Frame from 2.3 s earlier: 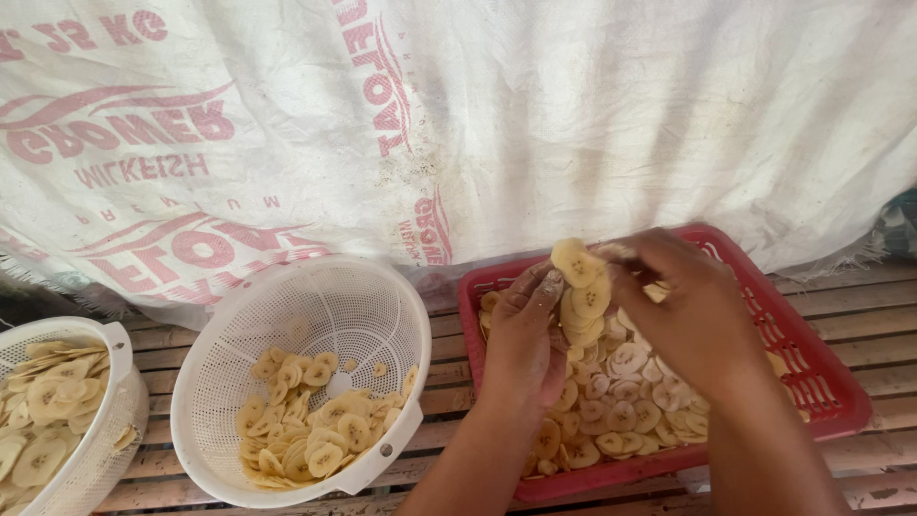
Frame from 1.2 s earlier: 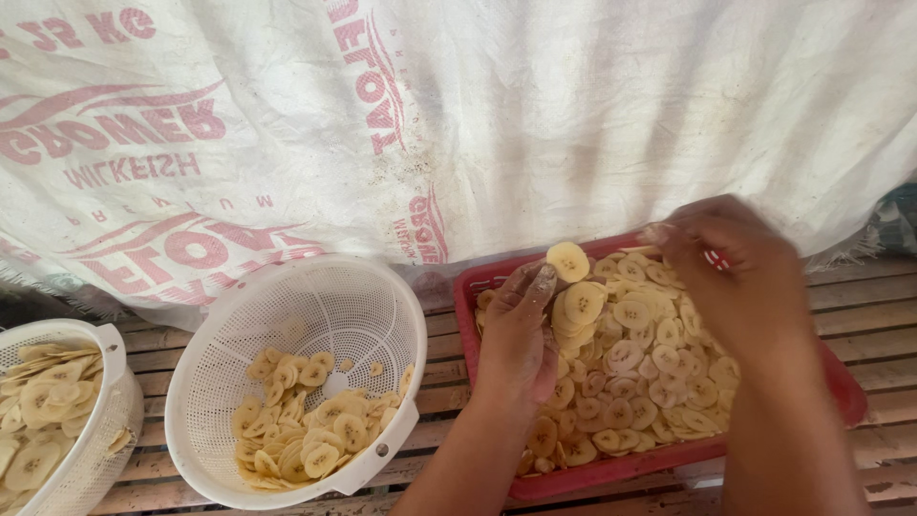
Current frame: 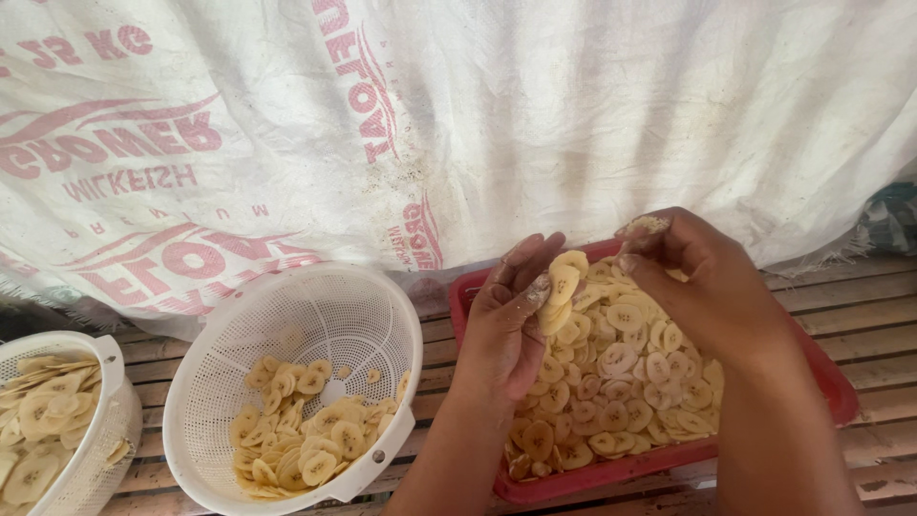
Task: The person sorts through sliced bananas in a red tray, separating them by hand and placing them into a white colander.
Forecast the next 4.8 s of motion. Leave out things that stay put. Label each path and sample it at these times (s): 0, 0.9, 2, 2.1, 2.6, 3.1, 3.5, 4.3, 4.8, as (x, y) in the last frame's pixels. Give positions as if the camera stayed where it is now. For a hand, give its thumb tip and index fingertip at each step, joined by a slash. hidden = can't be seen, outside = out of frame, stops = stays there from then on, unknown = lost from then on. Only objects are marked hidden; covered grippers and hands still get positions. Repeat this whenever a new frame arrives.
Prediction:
bunch of banana slices: (562, 288) (565, 293) (582, 281) (581, 283) (595, 284) (602, 291) (588, 278) (581, 290) (628, 276)
left hand: (542, 280)/(541, 241) (547, 275)/(535, 239) (554, 278)/(566, 265) (552, 277)/(565, 266) (568, 281)/(575, 266) (577, 295)/(582, 271) (555, 281)/(555, 261) (564, 286)/(558, 266) (521, 274)/(516, 267)
right hand: (624, 260)/(627, 250) (601, 302)/(573, 276) (607, 270)/(605, 258) (601, 273)/(600, 264) (614, 274)/(612, 268) (626, 285)/(614, 268) (664, 259)/(669, 259) (686, 259)/(680, 250) (644, 267)/(632, 259)

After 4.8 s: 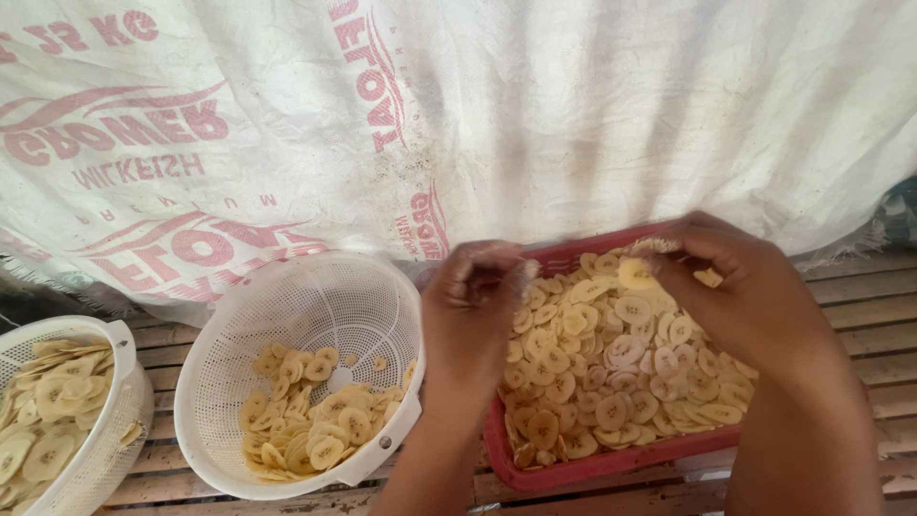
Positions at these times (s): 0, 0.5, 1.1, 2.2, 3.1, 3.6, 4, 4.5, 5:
bunch of banana slices: hidden hidden (309, 373) (533, 256) (585, 293) (571, 270) (584, 278) (592, 301) (587, 286)
left hand: (530, 268)/(524, 261) (298, 369)/(330, 335) (310, 386)/(320, 364) (532, 259)/(540, 230) (588, 289)/(600, 267) (577, 288)/(590, 267) (590, 302)/(602, 275) (586, 283)/(605, 276) (578, 285)/(598, 265)
right hand: (654, 264)/(641, 255) (694, 251)/(684, 238) (693, 248)/(683, 235) (563, 288)/(569, 254) (663, 254)/(660, 248) (590, 292)/(578, 245) (599, 297)/(595, 271) (625, 306)/(620, 283) (678, 258)/(693, 240)

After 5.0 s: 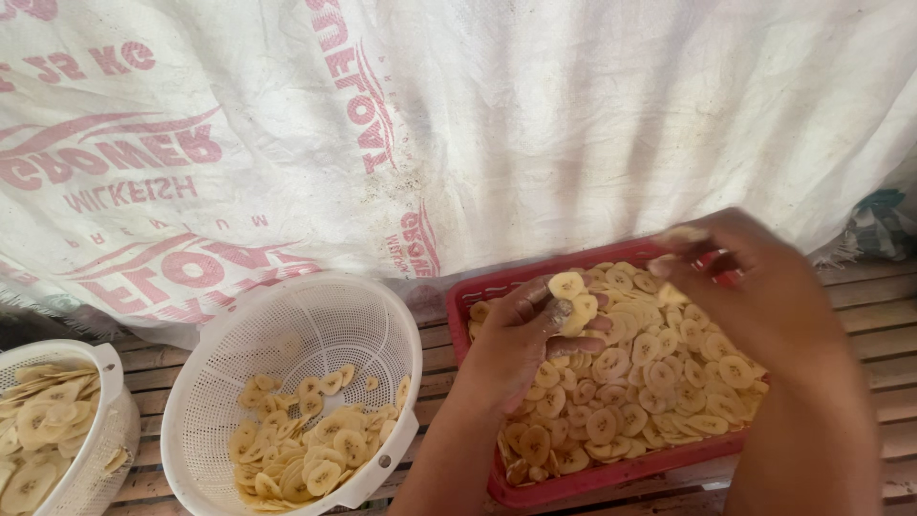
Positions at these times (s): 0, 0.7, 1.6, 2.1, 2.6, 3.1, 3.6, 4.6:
bunch of banana slices: (573, 300) (549, 285) (561, 306) (548, 288) (554, 289) (561, 289) (586, 302) (562, 290)
left hand: (564, 299)/(583, 278) (546, 287)/(551, 275) (577, 307)/(577, 295) (535, 292)/(550, 256) (550, 295)/(555, 260) (552, 297)/(552, 262) (572, 307)/(567, 279) (541, 297)/(546, 255)
right hand: (660, 269)/(672, 251) (638, 256)/(652, 251) (595, 298)/(591, 272) (638, 273)/(638, 261) (567, 310)/(569, 266) (637, 275)/(657, 274) (620, 303)/(630, 291) (577, 323)/(554, 274)

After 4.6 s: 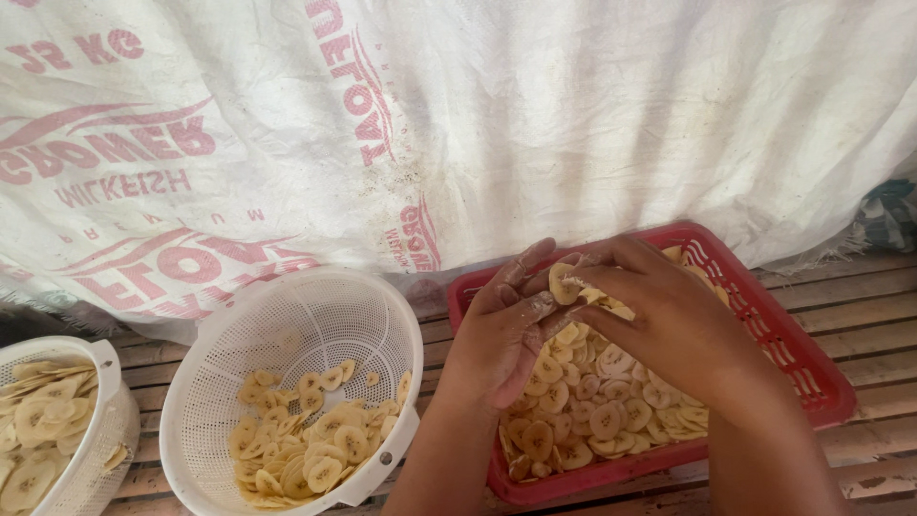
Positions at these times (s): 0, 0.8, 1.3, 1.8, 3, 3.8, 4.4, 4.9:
bunch of banana slices: hidden hidden hidden (319, 426) (314, 357) (560, 272) (568, 282) (586, 290)
left hand: (545, 290)/(550, 248) (564, 298)/(554, 248) (468, 278)/(463, 248) (347, 419)/(331, 406) (311, 335)/(324, 329) (536, 252)/(562, 243) (548, 260)/(572, 241) (582, 286)/(595, 247)
right hand: (581, 317)/(559, 268) (638, 260)/(635, 243) (654, 253)/(650, 250) (650, 250)/(649, 241) (631, 255)/(631, 242) (614, 268)/(602, 246) (600, 290)/(600, 248) (613, 285)/(597, 259)

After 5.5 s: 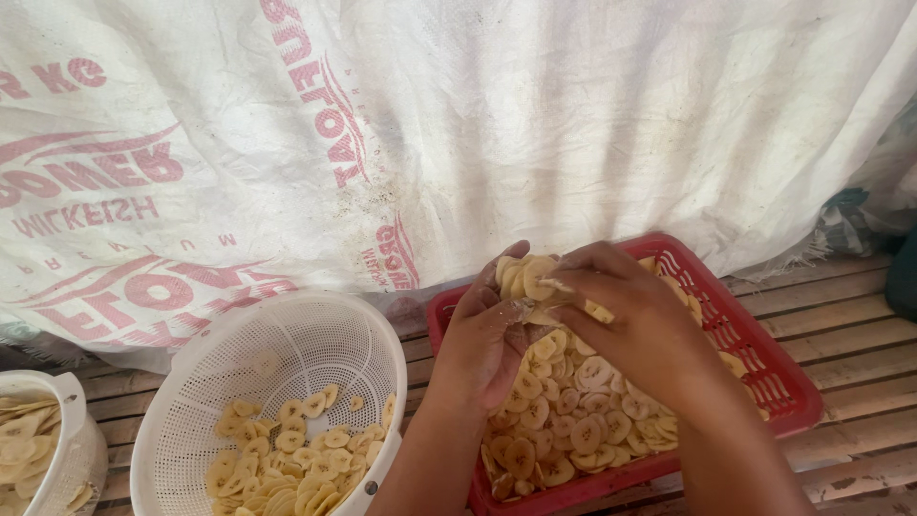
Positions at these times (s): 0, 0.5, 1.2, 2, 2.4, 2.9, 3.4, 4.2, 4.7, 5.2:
bunch of banana slices: (533, 285) (536, 287) (537, 284) (537, 283) (525, 269) (532, 274) (530, 281) (540, 290) (536, 282) (535, 278)
left hand: (524, 296)/(524, 246) (537, 288)/(532, 248) (534, 292)/(529, 241) (540, 279)/(530, 239) (528, 287)/(512, 230) (537, 297)/(523, 233) (546, 298)/(531, 243) (552, 315)/(537, 241) (538, 297)/(520, 234) (553, 298)/(519, 228)
right hand: (554, 313)/(550, 279) (562, 292)/(556, 269) (597, 265)/(598, 248) (632, 243)/(626, 217) (555, 302)/(563, 266) (595, 284)/(595, 252) (567, 302)/(564, 264) (584, 291)/(587, 265) (629, 268)/(626, 239) (577, 298)/(578, 262)

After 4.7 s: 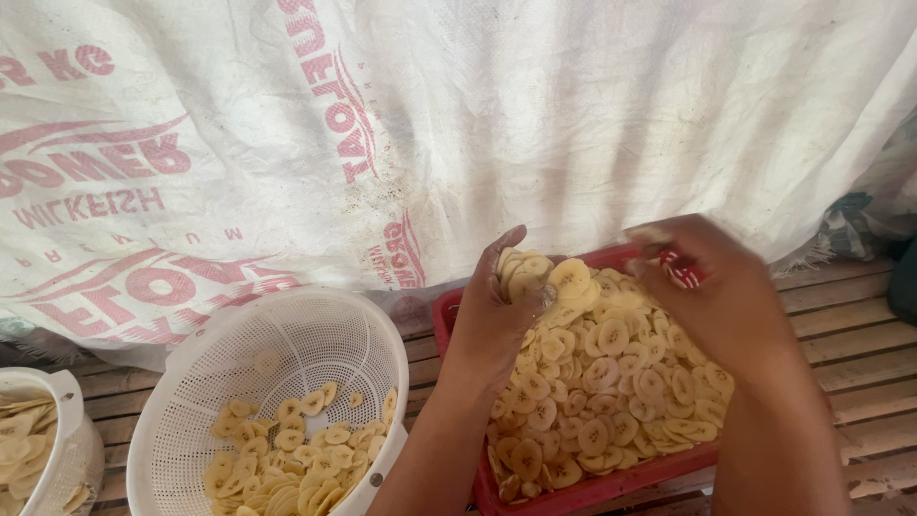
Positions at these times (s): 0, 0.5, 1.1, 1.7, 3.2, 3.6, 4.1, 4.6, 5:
bunch of banana slices: (542, 282) (541, 277) (544, 283) (536, 276) (522, 269) (531, 273) (531, 273) (540, 275) (555, 278)
left hand: (544, 297)/(525, 234) (559, 298)/(525, 228) (560, 306)/(525, 224) (551, 299)/(525, 225) (544, 274)/(510, 226) (540, 271)/(524, 228) (508, 268)/(522, 231) (536, 287)/(528, 229) (580, 322)/(534, 221)
right hand: (634, 268)/(632, 239) (584, 298)/(585, 262) (579, 291)/(588, 269) (588, 292)/(581, 261) (592, 284)/(590, 259) (615, 252)/(608, 244) (553, 327)/(545, 285) (574, 284)/(564, 266) (581, 300)/(567, 287)

